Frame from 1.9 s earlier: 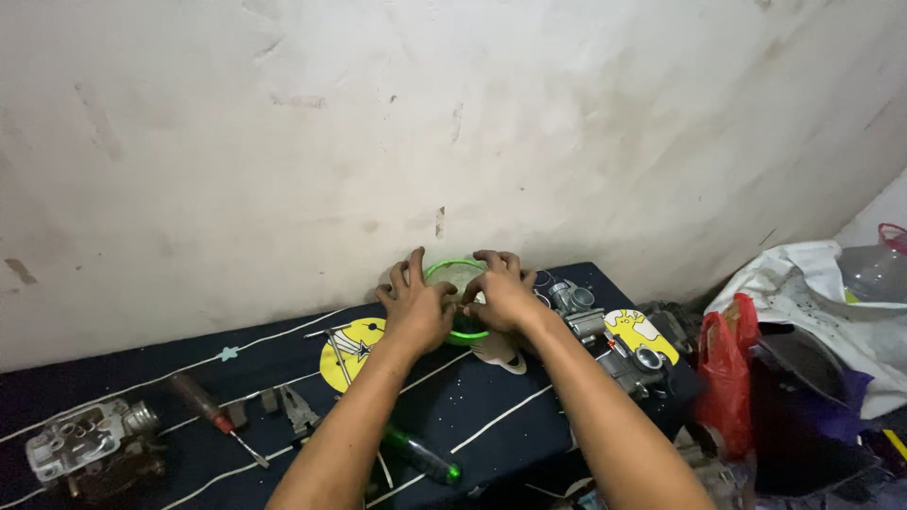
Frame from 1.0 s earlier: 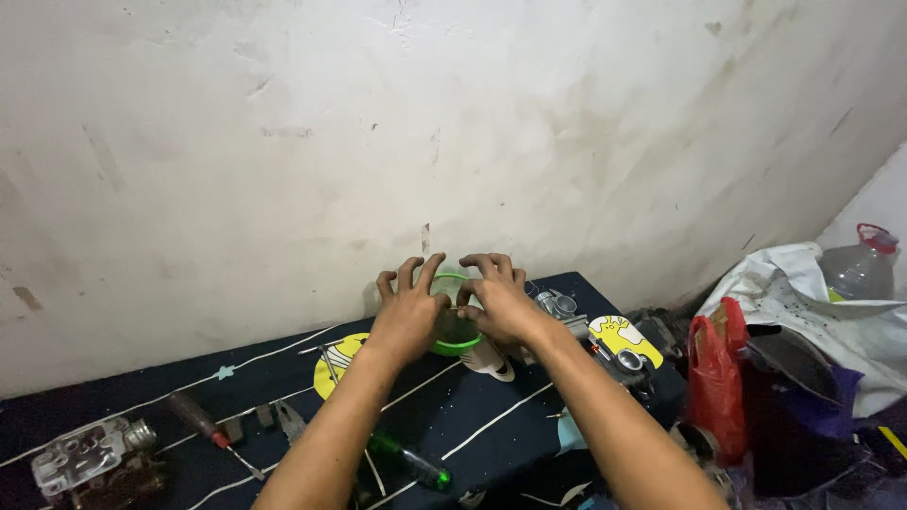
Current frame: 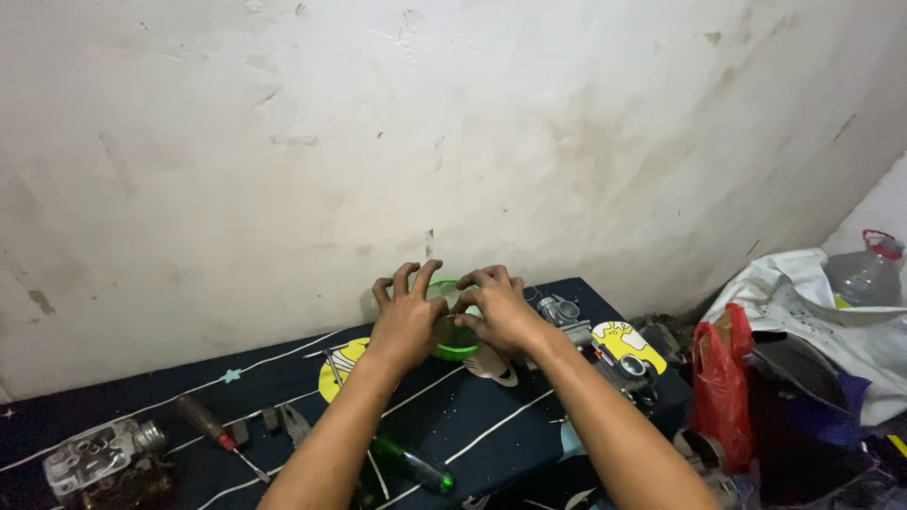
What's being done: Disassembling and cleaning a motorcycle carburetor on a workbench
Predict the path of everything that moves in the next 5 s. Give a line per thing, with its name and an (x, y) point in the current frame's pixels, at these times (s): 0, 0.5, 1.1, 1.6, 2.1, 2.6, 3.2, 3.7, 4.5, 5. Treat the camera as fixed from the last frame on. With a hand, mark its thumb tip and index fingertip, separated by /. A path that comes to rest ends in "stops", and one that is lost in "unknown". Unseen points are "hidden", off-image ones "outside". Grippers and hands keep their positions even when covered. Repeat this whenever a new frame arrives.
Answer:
small brass carburetor jet: (452, 316) (454, 314) (441, 308) (377, 326) (233, 382) (115, 449) (74, 438) (67, 449) (56, 453) hidden
open silver carburetor body: (105, 465) (105, 465) (105, 465) (105, 465) (105, 465) (105, 465) (105, 465) (77, 478) stops
left hand: (444, 321)/(438, 317) (444, 321)/(445, 315) (430, 313)/(427, 307) (364, 334)/(357, 328) (220, 402)/(210, 387) (101, 472)/(92, 456) (41, 485)/(36, 464) outside/(15, 446) outside/(24, 464) outside/(29, 462)
right hand: (459, 324)/(464, 319) (458, 322)/(464, 321) (452, 309)/(453, 308) (387, 331)/(389, 324) (253, 392)/(255, 381) (129, 460)/(125, 441) (84, 435)/(82, 424) (82, 440)/(76, 428) (66, 449)/(61, 443) (48, 464)/(51, 447)

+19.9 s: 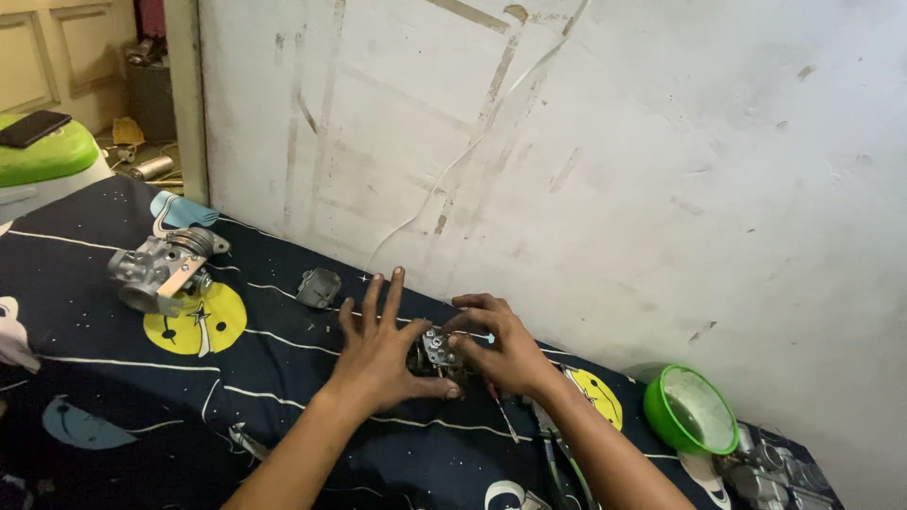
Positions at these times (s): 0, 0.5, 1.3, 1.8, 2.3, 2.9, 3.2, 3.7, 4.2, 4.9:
right hand: (451, 337)/(448, 332) (451, 340)/(449, 326) (449, 341)/(450, 324) (450, 338)/(450, 331) (448, 342)/(451, 329) (445, 336)/(455, 334) (446, 339)/(453, 326) (447, 336)/(452, 331) (447, 336)/(453, 329) (471, 357)/(472, 329)

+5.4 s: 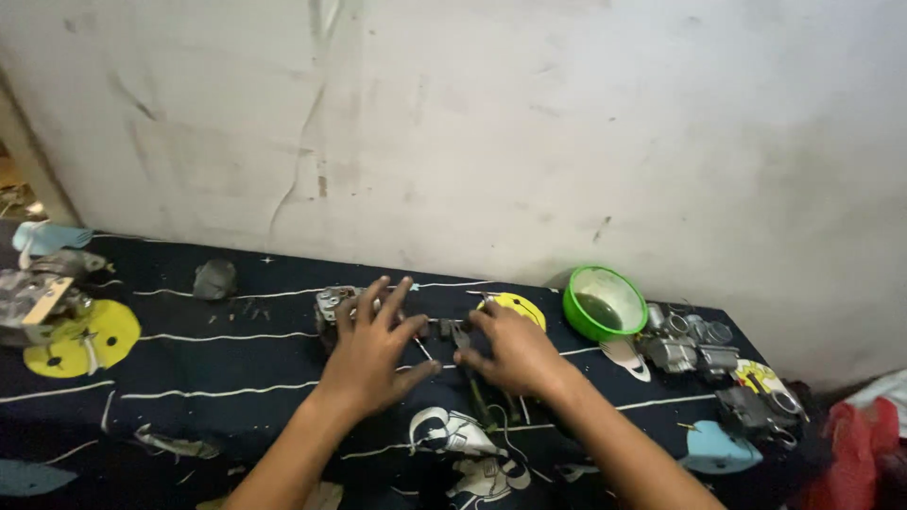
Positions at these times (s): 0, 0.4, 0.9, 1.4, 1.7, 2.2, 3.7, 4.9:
green-handled pliers: (473, 375) (473, 375) (469, 362) (470, 361) (474, 361) (479, 346) (394, 307) (394, 314)
left hand: (433, 369)/(423, 325) (454, 393)/(445, 350) (439, 392)/(426, 349) (390, 349)/(360, 289) (358, 345)/(328, 286) (363, 337)/(318, 311) (349, 372)/(339, 277) (373, 343)/(328, 287)
right hand: (459, 357)/(468, 325) (459, 402)/(485, 371) (458, 395)/(483, 383) (457, 385)/(484, 382) (463, 391)/(485, 377) (472, 368)/(494, 357) (415, 337)/(413, 316) (424, 345)/(403, 310)

